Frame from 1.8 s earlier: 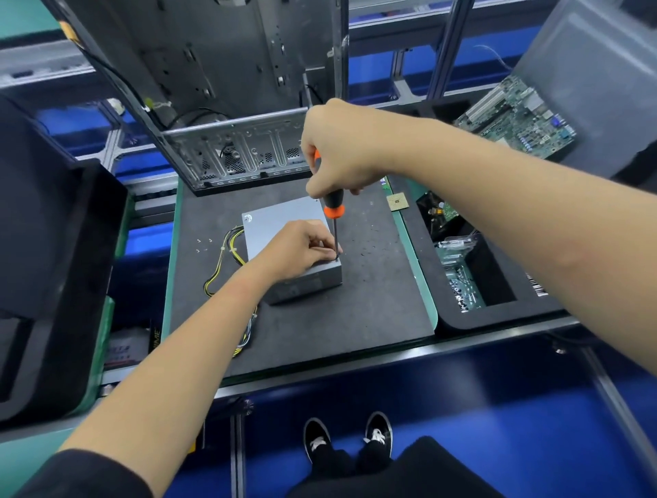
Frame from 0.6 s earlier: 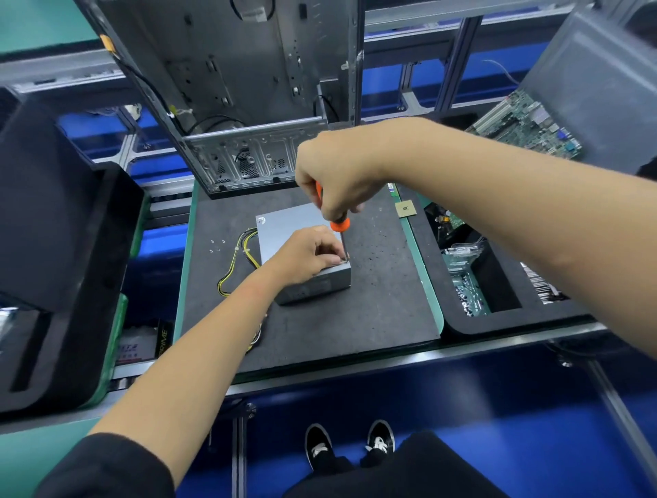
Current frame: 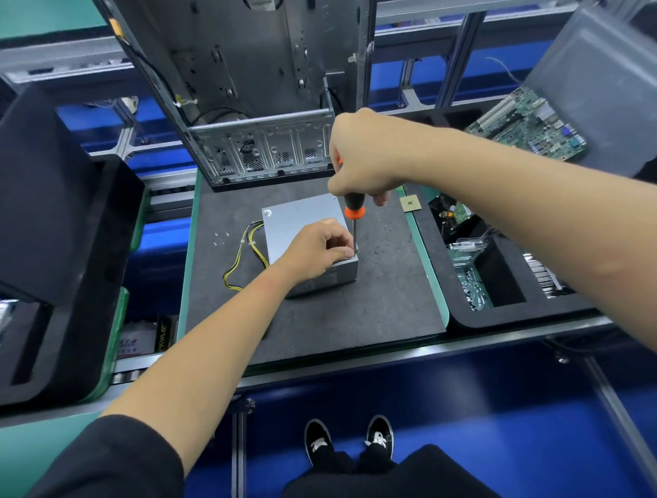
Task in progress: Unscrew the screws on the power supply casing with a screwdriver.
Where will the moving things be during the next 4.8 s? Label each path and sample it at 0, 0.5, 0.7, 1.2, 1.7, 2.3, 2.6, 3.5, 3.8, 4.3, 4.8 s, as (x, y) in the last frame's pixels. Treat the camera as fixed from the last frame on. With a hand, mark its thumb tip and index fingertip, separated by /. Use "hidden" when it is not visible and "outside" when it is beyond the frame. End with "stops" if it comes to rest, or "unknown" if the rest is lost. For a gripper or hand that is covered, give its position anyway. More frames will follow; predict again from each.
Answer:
right hand: (343, 174)/(354, 189) (339, 181)/(350, 181) (339, 199)/(343, 199) (320, 175)/(353, 185) (357, 206)/(346, 208) (351, 197)/(350, 186) (349, 199)/(340, 192) (335, 191)/(329, 180) (307, 190)/(353, 190) (328, 192)/(350, 189) (348, 200)/(338, 189)

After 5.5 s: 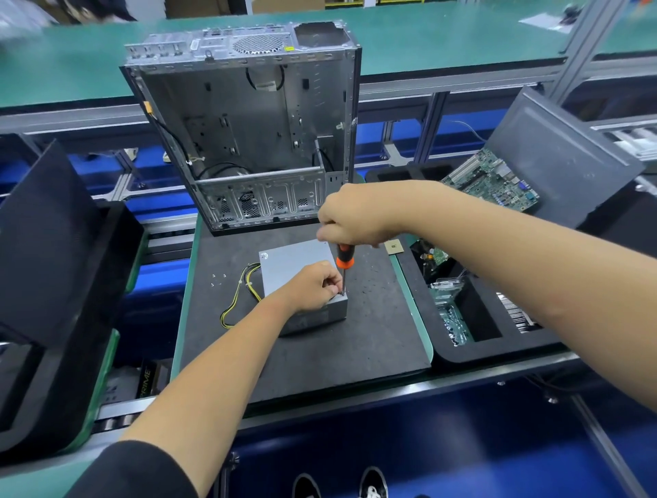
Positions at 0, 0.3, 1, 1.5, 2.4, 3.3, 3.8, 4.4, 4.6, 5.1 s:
right hand: (328, 230)/(349, 233) (343, 245)/(341, 242) (338, 210)/(354, 225) (343, 217)/(359, 227) (345, 247)/(335, 230) (341, 232)/(335, 224) (336, 223)/(343, 221) (341, 233)/(327, 223) (325, 225)/(347, 221) (332, 239)/(343, 226)

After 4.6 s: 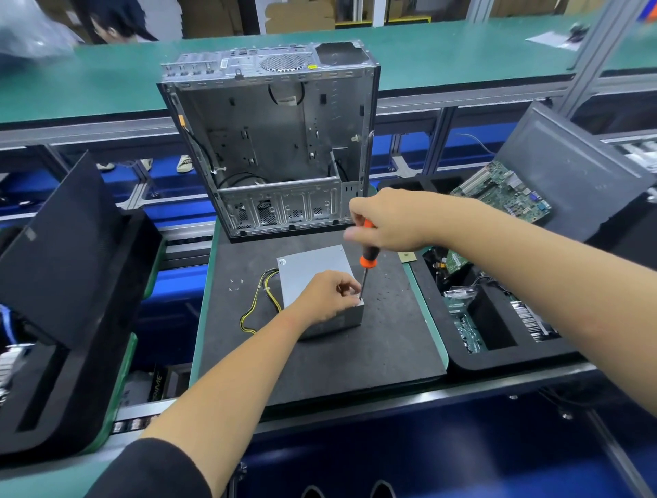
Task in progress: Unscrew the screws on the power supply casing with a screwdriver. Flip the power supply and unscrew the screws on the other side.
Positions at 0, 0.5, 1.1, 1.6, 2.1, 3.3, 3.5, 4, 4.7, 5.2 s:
orange and black screwdriver: (369, 261) (368, 262) (370, 261) (370, 260) (379, 259) (294, 242) (275, 245) (257, 241) (306, 226) (316, 242)
left hand: (356, 301)/(359, 297) (356, 298)/(359, 296) (354, 300)/(358, 296) (359, 294)/(357, 297) (362, 295)/(355, 297) (218, 289)/(220, 285) (208, 290)/(217, 284) (217, 290)/(222, 285) (245, 263)/(237, 263) (319, 324)/(322, 284)
right hand: (348, 231)/(369, 227) (354, 245)/(364, 232) (350, 221)/(372, 224) (368, 243)/(361, 231) (379, 252)/(381, 230) (296, 244)/(310, 241) (274, 246)/(289, 245) (257, 239)/(272, 242) (320, 234)/(325, 232) (320, 253)/(334, 249)

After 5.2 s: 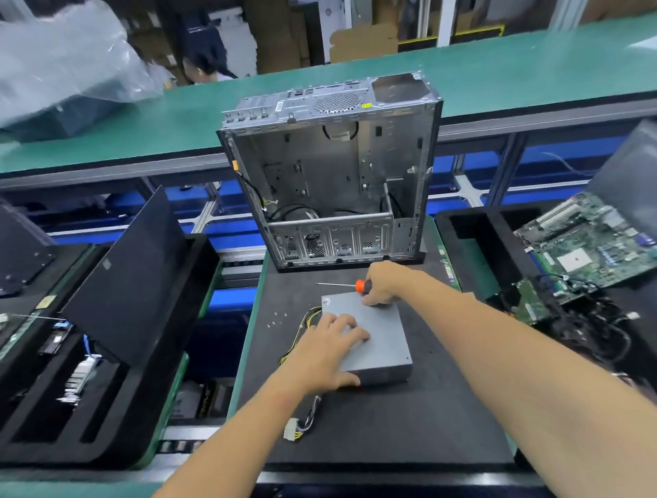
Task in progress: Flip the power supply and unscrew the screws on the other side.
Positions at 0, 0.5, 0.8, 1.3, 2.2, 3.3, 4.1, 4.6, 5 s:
orange and black screwdriver: (361, 285) (411, 285) (405, 296) (403, 300) (402, 286) (340, 242) (336, 237) (337, 237) (318, 239)
gray metal power supply with cables: (366, 337) (391, 327) (365, 328) (361, 328) (365, 322) (363, 297) stops
left hand: (360, 379)/(366, 334) (340, 326)/(361, 309) (316, 301)/(335, 293) (302, 348)/(324, 303) (336, 312)/(332, 322) (324, 274)/(326, 273) stops
right hand: (366, 297)/(381, 295) (416, 303)/(431, 299) (393, 322)/(404, 321) (391, 318)/(405, 312) (388, 311)/(410, 304) (341, 242)/(349, 239) (331, 231)/(346, 220) (332, 231)/(346, 218) (306, 224)/(318, 218)

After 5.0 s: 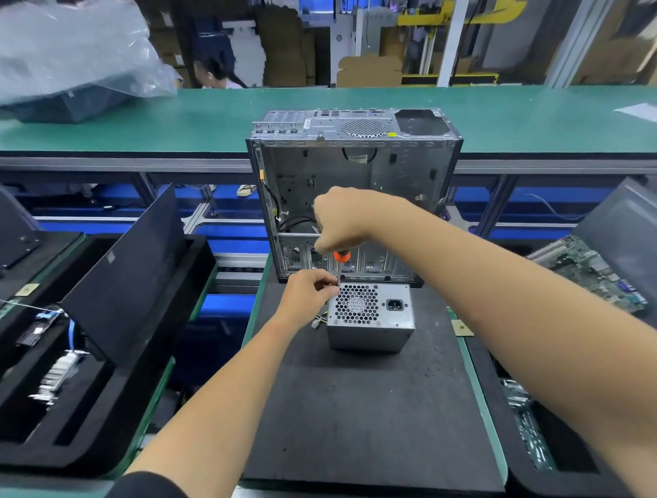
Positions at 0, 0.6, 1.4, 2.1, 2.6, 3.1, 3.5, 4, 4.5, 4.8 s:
right hand: (331, 239)/(345, 235) (339, 238)/(334, 239) (343, 243)/(336, 232) (336, 244)/(328, 225) (343, 232)/(334, 228) (335, 237)/(332, 223) (333, 233)/(317, 218) (334, 234)/(335, 221) (338, 237)/(334, 223) (342, 226)/(333, 219)

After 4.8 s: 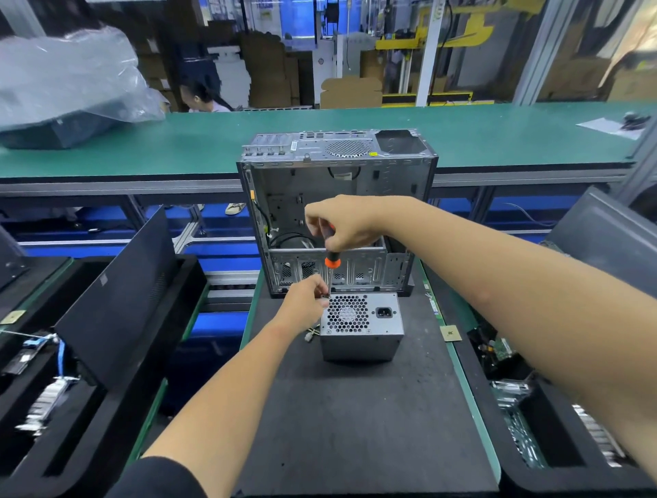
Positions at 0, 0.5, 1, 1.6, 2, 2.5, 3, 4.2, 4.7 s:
orange and black screwdriver: (333, 261) (329, 264) (335, 262) (342, 265) (345, 268) (347, 265) (351, 261) (293, 288) (314, 275)
left hand: (323, 299)/(326, 296) (323, 299)/(325, 297) (325, 300)/(327, 297) (323, 297)/(330, 295) (324, 294)/(328, 297) (323, 297)/(331, 298) (317, 293)/(325, 298) (258, 355)/(267, 356) (257, 319)/(260, 306)
right hand: (330, 240)/(321, 233) (330, 250)/(320, 237) (326, 248)/(330, 237) (335, 234)/(343, 236) (338, 243)/(348, 242) (344, 250)/(347, 245) (351, 250)/(358, 243) (303, 292)/(308, 288) (323, 277)/(331, 274)

